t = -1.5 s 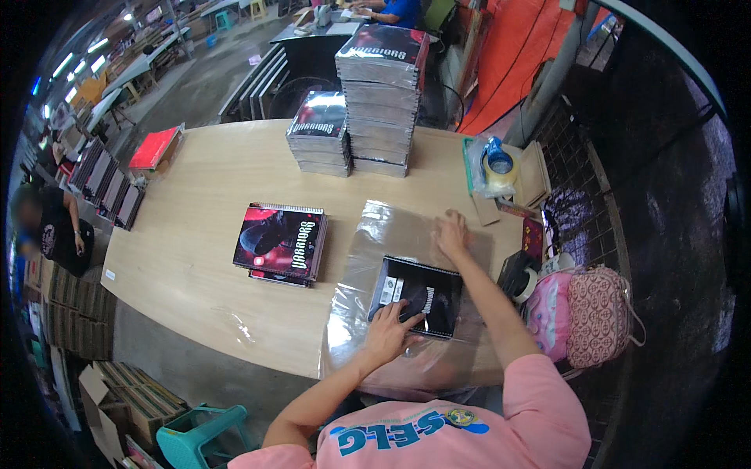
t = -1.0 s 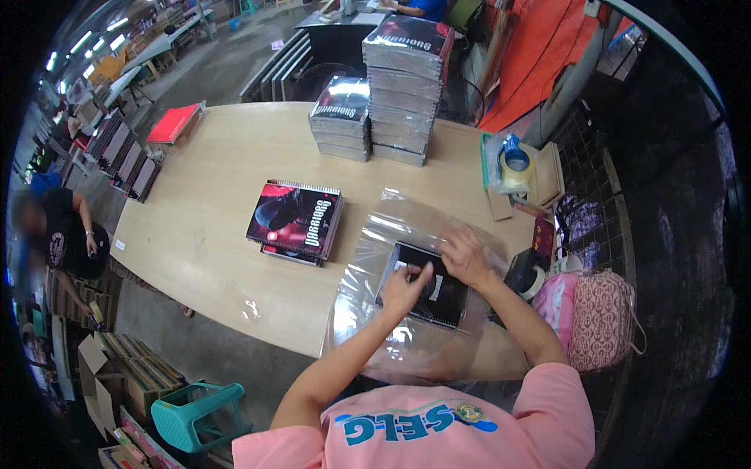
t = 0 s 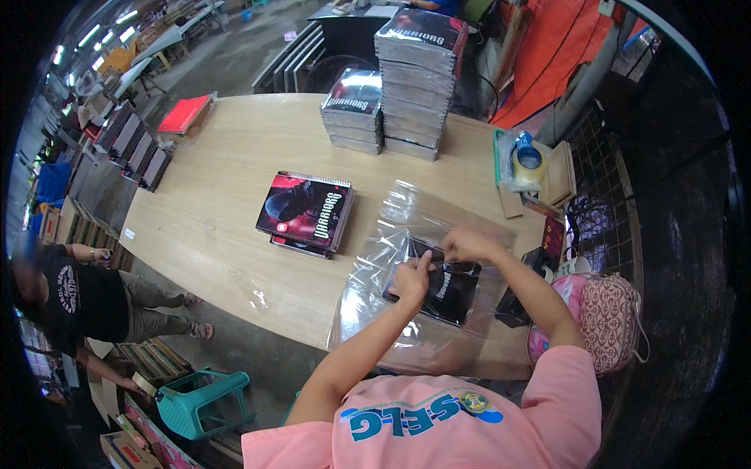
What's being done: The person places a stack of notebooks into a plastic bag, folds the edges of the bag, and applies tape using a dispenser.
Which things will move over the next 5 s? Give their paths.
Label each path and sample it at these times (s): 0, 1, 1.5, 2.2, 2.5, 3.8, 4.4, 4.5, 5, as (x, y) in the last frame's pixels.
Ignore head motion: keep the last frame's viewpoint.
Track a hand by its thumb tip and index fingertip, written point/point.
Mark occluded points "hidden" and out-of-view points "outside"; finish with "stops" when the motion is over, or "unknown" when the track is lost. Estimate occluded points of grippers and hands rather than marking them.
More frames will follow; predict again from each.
stack of spiral Warriors notebooks: (434, 281) (435, 281) (436, 281) (436, 282) (437, 285) (429, 284) (425, 309) (424, 311) (424, 316)
clear plastic wrapping bag: (431, 279) (433, 281) (433, 282) (433, 284) (434, 284) (426, 284) (425, 310) (423, 313) (423, 320)
left hand: (428, 252)/(426, 270) (441, 310)/(434, 290) (423, 310)/(442, 291) (402, 304)/(422, 288) (403, 307)/(421, 290) (390, 323)/(386, 312) (411, 330)/(377, 296) (413, 327)/(374, 298) (401, 321)/(392, 310)
right hand: (450, 263)/(449, 253) (454, 279)/(448, 267) (438, 288)/(438, 283) (424, 316)/(435, 290) (527, 308)/(530, 311) (418, 265)/(442, 238) (434, 333)/(475, 305) (428, 357)/(479, 323) (470, 337)/(487, 325)

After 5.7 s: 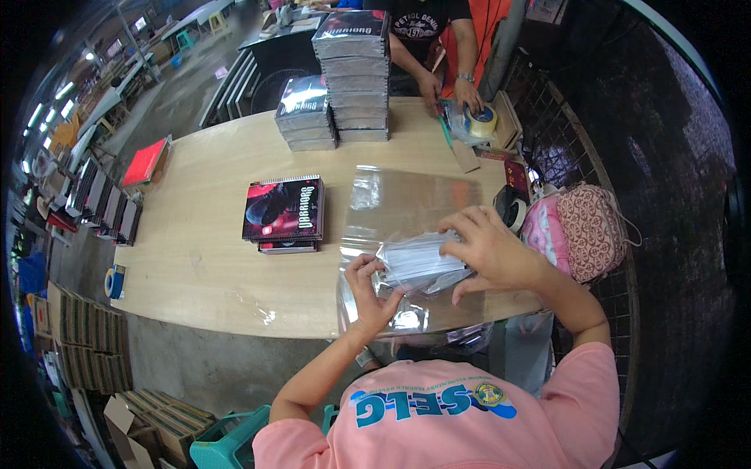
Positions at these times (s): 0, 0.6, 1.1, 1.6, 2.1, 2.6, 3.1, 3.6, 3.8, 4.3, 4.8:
left hand: (406, 285)/(380, 262) (395, 295)/(398, 264) (392, 318)/(431, 281) (402, 354)/(412, 317) (406, 313)/(422, 272) (403, 310)/(420, 269) (421, 282)/(423, 268) (381, 279)/(359, 223) (421, 275)/(403, 259) (423, 268)/(410, 254) (413, 252)/(405, 232)
right hand: (457, 292)/(448, 252) (478, 250)/(461, 250) (432, 257)/(425, 246) (404, 251)/(420, 195) (519, 237)/(517, 244) (494, 258)/(490, 251) (434, 255)/(448, 190) (463, 273)/(470, 253) (442, 258)/(450, 253) (439, 259)/(448, 251) (435, 252)/(443, 246)

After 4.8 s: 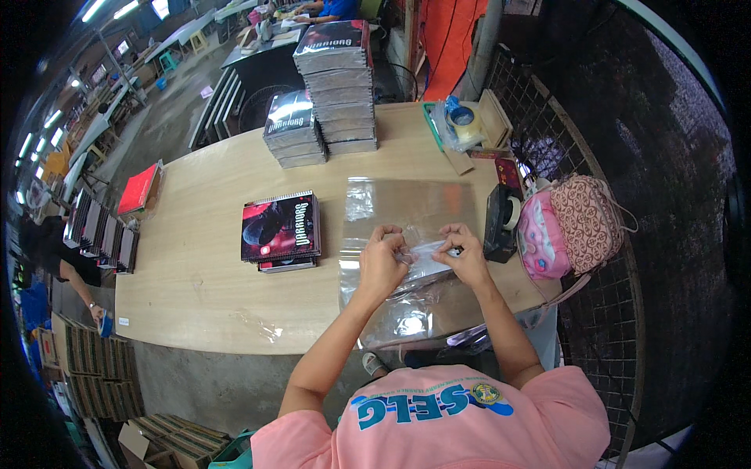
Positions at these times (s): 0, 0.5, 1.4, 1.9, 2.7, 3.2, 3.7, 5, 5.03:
stack of spiral Warriors notebooks: (425, 261) (422, 266) (414, 247) (420, 250) (421, 250) (417, 247) (413, 258) (400, 278) (401, 278)
clear plastic wrapping bag: (425, 259) (422, 262) (414, 247) (420, 250) (421, 250) (417, 247) (417, 255) (400, 278) (401, 278)
left hand: (412, 259)/(402, 240) (405, 270)/(407, 257) (395, 258)/(402, 251) (408, 270)/(419, 250) (411, 269)/(421, 249) (424, 253)/(410, 231) (389, 267)/(326, 216) (396, 298)/(358, 280) (395, 299)/(364, 280)
right hand: (433, 258)/(441, 251) (435, 257)/(430, 242) (430, 260)/(418, 255) (518, 247)/(524, 245) (445, 247)/(441, 261) (417, 257)/(420, 266) (408, 298)/(397, 277) (437, 298)/(440, 265) (440, 297)/(444, 268)

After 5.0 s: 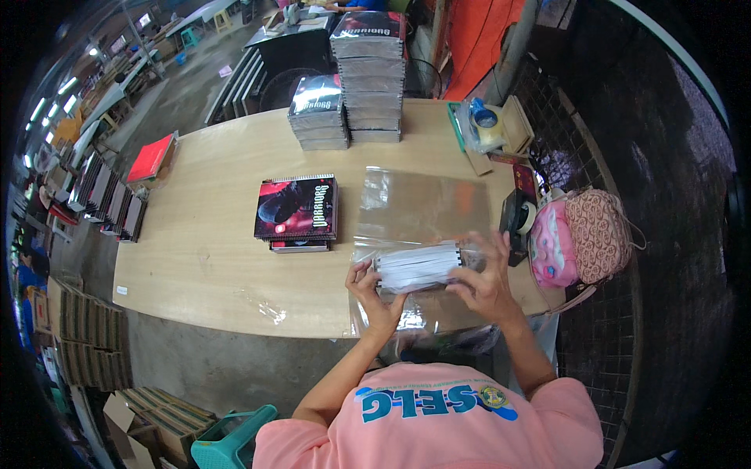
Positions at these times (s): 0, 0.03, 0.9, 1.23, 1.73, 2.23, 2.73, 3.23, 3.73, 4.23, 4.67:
stack of spiral Warriors notebooks: (418, 269) (419, 268) (419, 265) (419, 265) (419, 266) (418, 262) (421, 263) (415, 268) (417, 266) (420, 268) (429, 243)
clear plastic wrapping bag: (418, 269) (419, 268) (419, 265) (419, 265) (419, 266) (418, 262) (421, 263) (415, 268) (417, 262) (420, 268) (428, 239)
left hand: (410, 289)/(375, 267) (409, 289)/(380, 268) (380, 315)/(425, 282) (379, 317)/(427, 287) (402, 316)/(422, 261) (392, 321)/(420, 272) (389, 320)/(422, 273) (393, 312)/(425, 273) (416, 254)/(391, 197) (417, 282)/(398, 247) (420, 261)/(405, 250)
right hand: (451, 292)/(458, 260) (455, 291)/(463, 262) (454, 261)/(456, 253) (422, 272)/(423, 265) (407, 264)/(410, 193) (499, 222)/(507, 222) (513, 261)/(506, 263) (415, 253)/(428, 190) (477, 264)/(484, 241) (438, 299)/(462, 244) (448, 242)/(456, 242)

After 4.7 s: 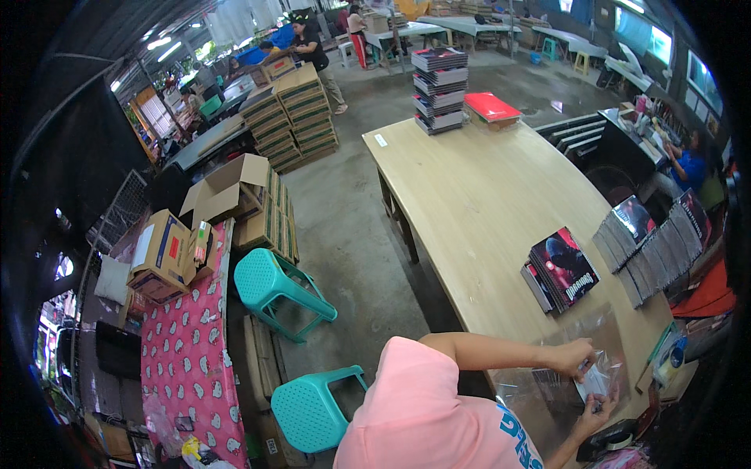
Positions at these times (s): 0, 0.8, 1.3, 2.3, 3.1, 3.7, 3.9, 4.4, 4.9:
stack of spiral Warriors notebooks: (593, 382) (594, 387) (584, 391) (582, 385) (569, 395) (608, 205) (622, 208) (588, 241) (602, 210)
clear plastic wrapping bag: (595, 380) (596, 385) (584, 391) (582, 385) (569, 395) (608, 205) (622, 208) (588, 241) (602, 210)
clear plastic wrapping bag: hidden hidden hidden hidden hidden (623, 239) (613, 236) (627, 226) (654, 366)
left hand: (576, 386)/(580, 369) (586, 371)/(594, 358) (579, 378)/(585, 375) (571, 381)/(596, 369) (560, 401)/(589, 383) (597, 197)/(593, 183) (613, 191)/(611, 188) (579, 213)/(584, 214) (587, 194)/(588, 189)
right hand: (592, 397)/(594, 402) (599, 392)/(608, 372) (574, 407)/(578, 398) (587, 457)/(587, 459) (568, 410)/(562, 408) (606, 348)/(628, 340) (600, 332)/(629, 338) (627, 272)/(633, 259) (643, 414)/(647, 413)

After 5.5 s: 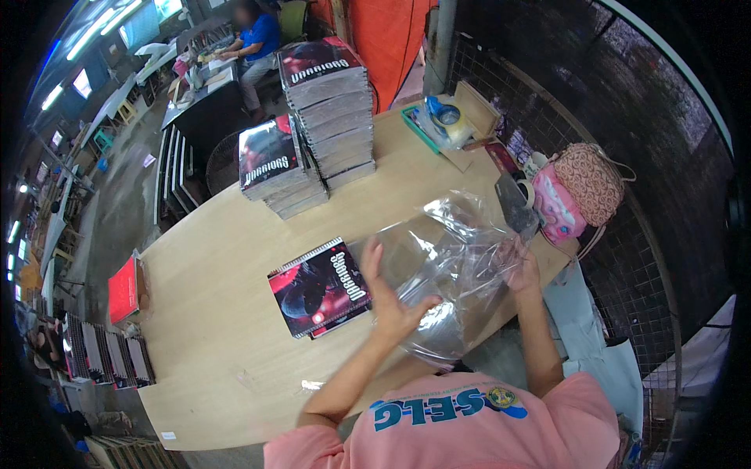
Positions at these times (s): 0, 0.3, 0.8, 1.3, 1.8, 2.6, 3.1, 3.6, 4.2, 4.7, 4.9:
stack of spiral Warriors notebooks: (319, 287) (319, 287) (319, 287) (319, 287) (368, 293) (476, 276) (469, 267) (461, 266) (459, 273) (456, 269) (454, 270)
clear plastic wrapping bag: (455, 256) (472, 269) (462, 277) (450, 290) (450, 290) (450, 290) (450, 290) (434, 292) stops
left hand: (431, 284)/(383, 244) (484, 271)/(473, 245) (455, 273)/(431, 247) (296, 327)/(287, 335) (313, 324)/(294, 306) (473, 303)/(434, 275) (471, 292)/(426, 268) (462, 341)/(445, 317) (458, 354)/(444, 328) (460, 358)/(446, 330) (468, 375)/(462, 345)
right hand: (519, 238)/(512, 234) (506, 282)/(499, 278) (475, 292)/(470, 262) (411, 278)/(412, 255) (410, 274)/(396, 282) (481, 280)/(477, 251) (484, 270)/(478, 245) (457, 246)/(448, 233) (440, 264)/(438, 255) (431, 264)/(432, 248) (432, 266)/(431, 247)

